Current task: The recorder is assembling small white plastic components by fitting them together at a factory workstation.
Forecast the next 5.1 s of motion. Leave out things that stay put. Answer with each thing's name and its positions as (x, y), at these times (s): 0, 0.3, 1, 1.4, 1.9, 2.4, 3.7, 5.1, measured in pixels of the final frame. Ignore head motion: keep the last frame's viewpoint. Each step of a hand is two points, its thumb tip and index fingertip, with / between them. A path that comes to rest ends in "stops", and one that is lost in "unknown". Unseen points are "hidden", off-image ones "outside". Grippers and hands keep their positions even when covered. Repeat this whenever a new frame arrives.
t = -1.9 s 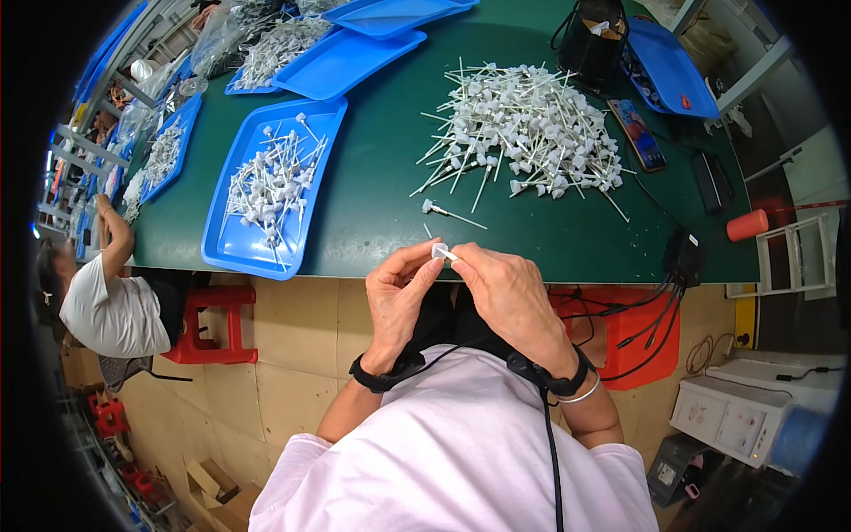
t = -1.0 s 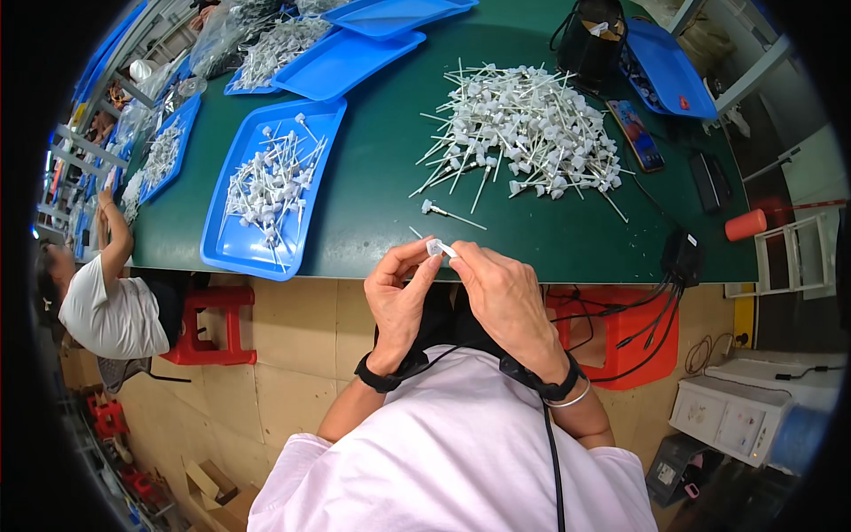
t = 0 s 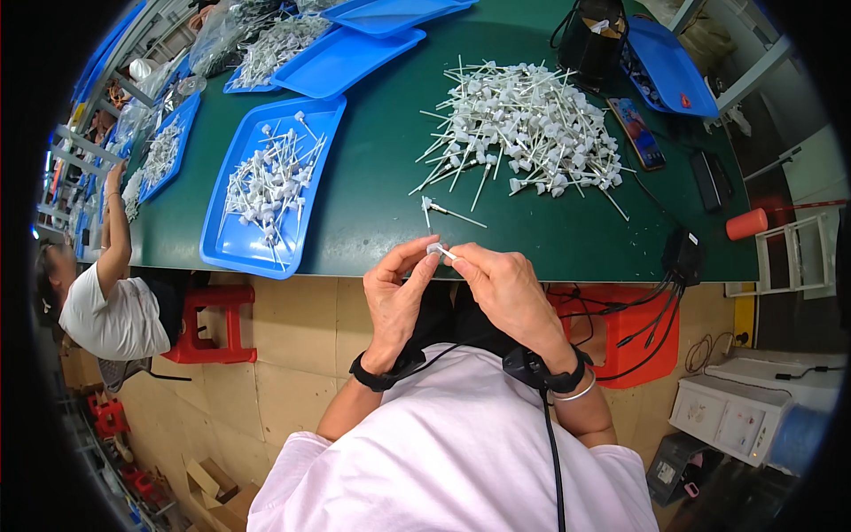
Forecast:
white-tipped tweezers: (452, 257) (452, 258) (453, 254) (460, 254) (462, 256) (470, 230) (453, 252) (447, 253)
white plastic stemmed component: (447, 211) (447, 211) (447, 211) (447, 211) (447, 211) (445, 212) (433, 244) (431, 245)
left hand: (434, 259)/(431, 238) (434, 258)/(432, 240) (433, 256)/(430, 237) (431, 252)/(429, 236) (425, 248)/(426, 237) (276, 207)/(224, 190) (430, 254)/(435, 237) (436, 260)/(436, 241)
right hand: (456, 259)/(455, 255) (456, 257)/(447, 274) (457, 260)/(459, 256) (465, 261)/(472, 263) (467, 264)/(472, 263) (466, 235)/(475, 220) (457, 262)/(464, 249) (456, 264)/(455, 249)

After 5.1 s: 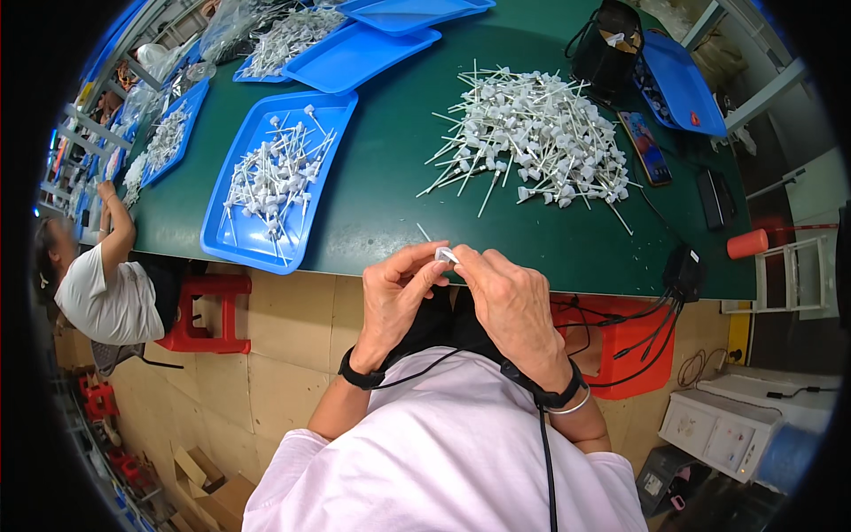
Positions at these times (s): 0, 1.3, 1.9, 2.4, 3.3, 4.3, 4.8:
right hand: (462, 270)/(462, 254) (454, 261)/(448, 284) (454, 266)/(466, 269) stops

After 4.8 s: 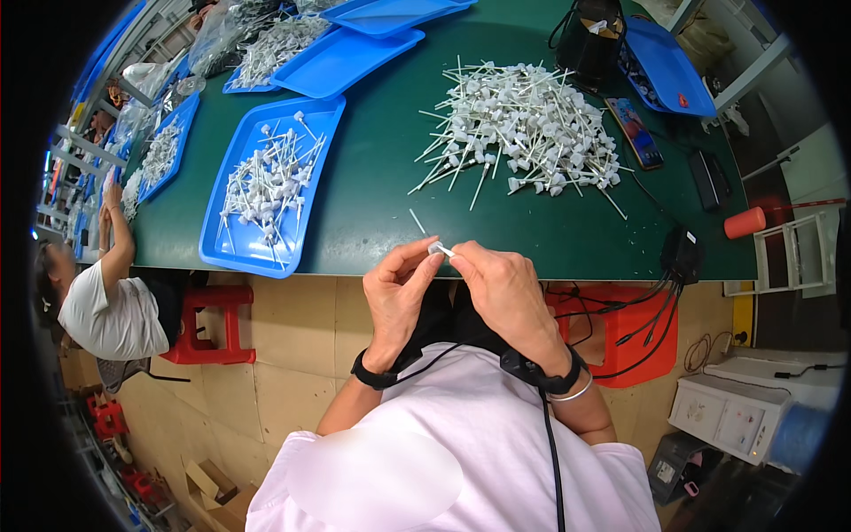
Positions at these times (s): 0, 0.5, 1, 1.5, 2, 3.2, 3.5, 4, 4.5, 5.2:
white-tipped tweezers: (449, 254) (451, 257) (461, 258) (512, 245) (513, 232) (472, 251) (466, 252) (469, 249) (461, 255) (465, 258)
left hand: (436, 259)/(432, 238) (434, 256)/(434, 240) (430, 249)/(432, 241) (260, 192)/(238, 172) (439, 164)/(435, 164) (453, 256)/(456, 238) (451, 256)/(452, 238) (448, 258)/(448, 241) (448, 259)/(449, 240) (452, 264)/(454, 242)
right hand: (455, 257)/(463, 259) (457, 253)/(451, 278) (470, 258)/(463, 267) (516, 248)/(510, 252) (518, 237)/(506, 244) (475, 262)/(484, 253) (470, 262)/(478, 252) (471, 263)/(478, 249) (468, 264)/(470, 254) (472, 263)/(474, 261)

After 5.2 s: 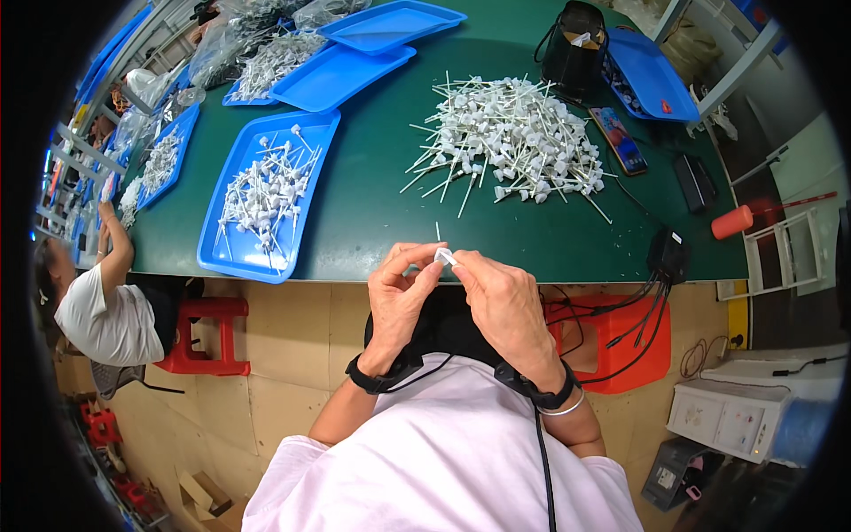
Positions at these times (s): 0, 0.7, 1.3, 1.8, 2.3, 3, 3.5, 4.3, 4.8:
white-tipped tweezers: (452, 261) (454, 263) (453, 263) (456, 256) (455, 256) (454, 263) (462, 254) (466, 236) (493, 244)
white plastic stemmed component: (441, 250) (443, 250) (441, 249) (438, 248) (435, 248) (439, 248) (436, 241) (428, 222) (408, 215)
left hand: (440, 268)/(442, 247) (441, 268)/(441, 246) (438, 265)/(438, 245) (440, 263)/(435, 244) (442, 267)/(435, 247) (436, 263)/(435, 249) (434, 252)/(432, 239) (425, 227)/(429, 219) (410, 220)/(417, 214)
right hand: (458, 265)/(461, 263) (460, 264)/(457, 272) (460, 263)/(457, 271) (458, 264)/(467, 263) (458, 264)/(467, 263) (459, 263)/(451, 277) (471, 256)/(466, 267) (473, 238)/(467, 245) (496, 243)/(481, 247)

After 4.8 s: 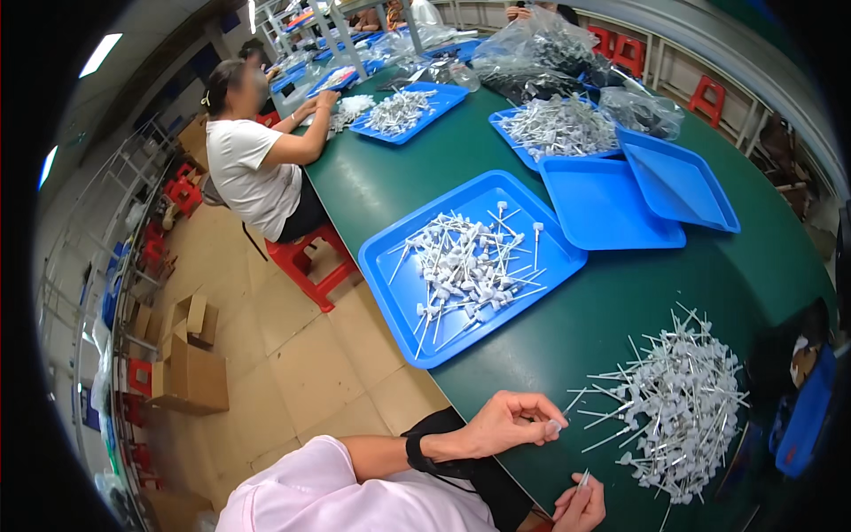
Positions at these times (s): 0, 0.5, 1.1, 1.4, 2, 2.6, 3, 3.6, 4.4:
white-tipped tweezers: (584, 481) (587, 486) (588, 485) (586, 471) (597, 465) (597, 476) (558, 481) (550, 484) (548, 485)
white plastic stemmed component: (558, 420) (570, 399) (552, 389) hidden hidden hidden hidden hidden hidden
white plastic stemmed component: hidden hidden hidden hidden hidden (592, 434) (551, 466) (545, 467) (543, 468)
left hand: (555, 428)/(564, 424) (565, 407)/(572, 407) (536, 393)/(549, 387) (437, 257)/(435, 234) (630, 390)/(631, 385) (578, 438)/(577, 430) (538, 472)/(551, 461) (533, 471)/(549, 465) (531, 472)/(547, 466)
right hand: (586, 484)/(575, 474) (588, 488)/(578, 478) (587, 486)/(580, 475) (585, 476)/(580, 465) (593, 474)/(588, 461) (591, 484)/(594, 470) (552, 488)/(565, 482) (544, 494)/(556, 487) (543, 495)/(554, 491)

